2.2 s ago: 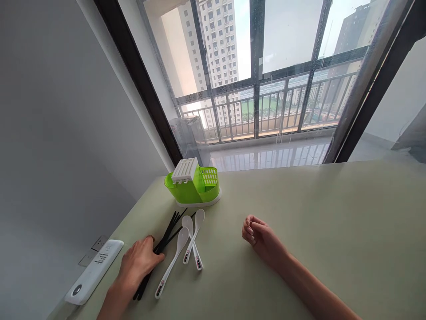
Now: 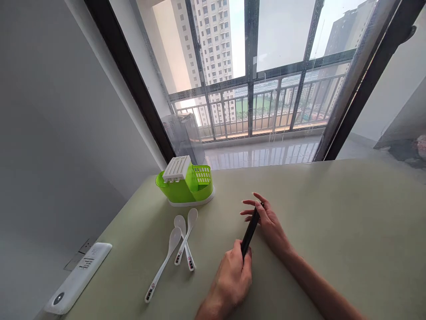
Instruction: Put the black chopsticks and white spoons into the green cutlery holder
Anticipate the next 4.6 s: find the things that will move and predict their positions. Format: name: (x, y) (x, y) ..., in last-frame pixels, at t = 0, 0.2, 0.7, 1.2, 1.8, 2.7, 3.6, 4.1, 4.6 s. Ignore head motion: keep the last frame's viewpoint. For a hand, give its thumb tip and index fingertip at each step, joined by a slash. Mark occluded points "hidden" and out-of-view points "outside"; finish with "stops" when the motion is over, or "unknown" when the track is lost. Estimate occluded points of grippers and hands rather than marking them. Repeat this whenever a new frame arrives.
bunch of black chopsticks: (246, 242) (249, 242) (254, 246) (253, 250) (253, 254) (248, 264) stops
left hand: (247, 250)/(250, 255) (249, 252)/(250, 252) (250, 262)/(253, 254) (248, 259)/(249, 247) (258, 262)/(246, 235) (182, 248)/(169, 236) (186, 241)/(173, 227) (181, 243)/(165, 232) (179, 248)/(179, 239)
right hand: (257, 200)/(253, 194) (254, 203)/(255, 193) (254, 214)/(252, 201) (252, 216)/(248, 206) (263, 204)/(259, 201) (264, 208)/(263, 202) stops

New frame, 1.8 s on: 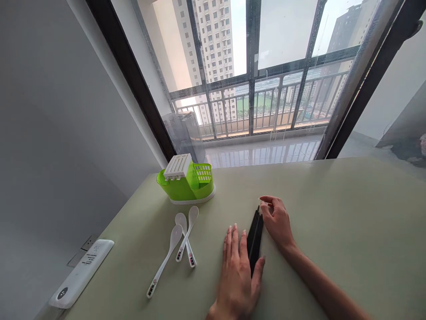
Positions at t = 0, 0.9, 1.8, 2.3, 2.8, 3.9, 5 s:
bunch of white spoons: (178, 244) (181, 240) (181, 239) (181, 240) (183, 238) (267, 235) (282, 241)
left hand: (259, 259)/(247, 233) (183, 245)/(169, 233) (187, 238)/(174, 225) (182, 240)/(166, 230) (180, 245)/(180, 236) (251, 251)/(264, 235) (271, 257)/(275, 235)
right hand: (264, 202)/(260, 199) (265, 205)/(264, 200) (263, 206)/(262, 201) (263, 206)/(262, 201) (263, 206)/(262, 201) (290, 204)/(273, 202) (287, 213)/(277, 211)

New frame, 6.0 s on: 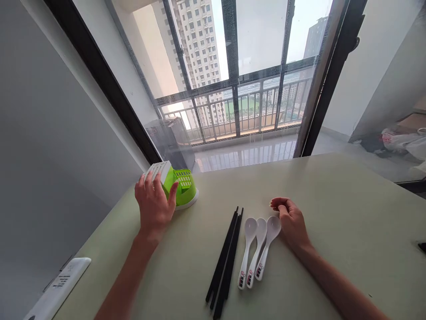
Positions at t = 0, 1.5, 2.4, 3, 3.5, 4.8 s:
green cutlery holder: (171, 188) (248, 179) stops
left hand: (177, 184)/(163, 173) (239, 202)/(243, 186) (212, 208)/(210, 220) (211, 208)/(207, 221) (215, 211)/(210, 224) (215, 223)/(206, 229)
right hand: (279, 206)/(272, 203) (271, 208)/(265, 208) (272, 203)/(273, 192) (269, 206)/(264, 209) (270, 206)/(266, 208) (270, 210)/(267, 211)

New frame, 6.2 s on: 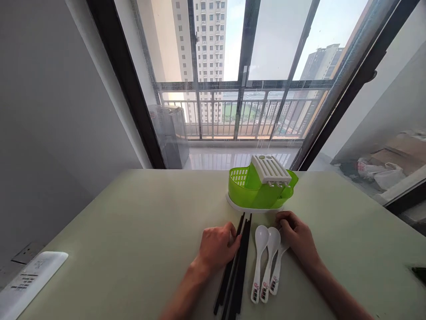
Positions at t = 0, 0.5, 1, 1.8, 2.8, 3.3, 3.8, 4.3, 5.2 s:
pair of black chopsticks: (228, 265) (210, 233) (202, 226) (236, 230) (244, 225) (244, 219) (261, 163) (245, 167) (243, 168)
left hand: (238, 235)/(234, 237) (220, 228)/(219, 226) (209, 222)/(214, 221) (239, 231)/(242, 230) (243, 236)/(251, 236) (243, 236)/(249, 236) (237, 230)/(244, 236) stops
right hand: (280, 221)/(277, 221) (280, 221)/(277, 221) (280, 222)/(276, 221) (270, 234)/(262, 219) (242, 211)/(247, 226) (244, 199)/(247, 213) (299, 120)/(282, 145) (245, 135)/(248, 151) (243, 143)/(245, 156)

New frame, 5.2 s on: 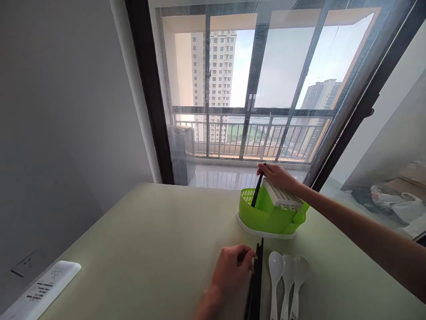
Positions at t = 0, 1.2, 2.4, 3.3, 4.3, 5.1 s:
pair of black chopsticks: hidden hidden (205, 247) (252, 244) (257, 233) (294, 166)
left hand: (252, 252)/(257, 261) (263, 281)/(250, 269) (219, 242)/(222, 243) (255, 246)/(253, 248) (253, 254)/(255, 251) (250, 252)/(252, 258)
right hand: (258, 164)/(258, 176) (266, 166)/(270, 164) (318, 247)/(317, 246) (249, 232)/(258, 252) (251, 214)/(259, 229) (325, 139)/(313, 155)

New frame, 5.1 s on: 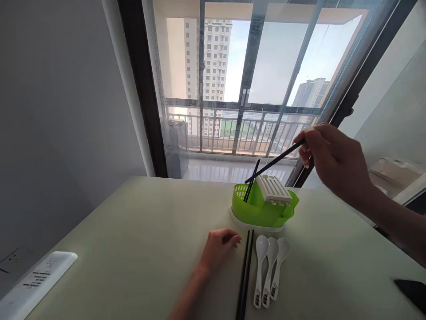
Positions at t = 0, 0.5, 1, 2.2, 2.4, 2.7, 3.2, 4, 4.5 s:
bunch of black chopsticks: (245, 276) (245, 276) (245, 276) (245, 276) (244, 277) (232, 276) stops
pair of black chopsticks: (278, 158) (251, 181) stops
left hand: (240, 237)/(242, 242) (240, 234)/(241, 243) (240, 234)/(241, 244) (242, 238)/(242, 248) (241, 235)/(242, 245) (230, 223)/(232, 231) (221, 217)/(224, 225) stops
right hand: (305, 134)/(295, 149) (254, 153)/(254, 163) (249, 161)/(249, 170) (252, 252)/(263, 266) (243, 254)/(259, 270) (234, 255)/(242, 262) (225, 254)/(232, 259) stops

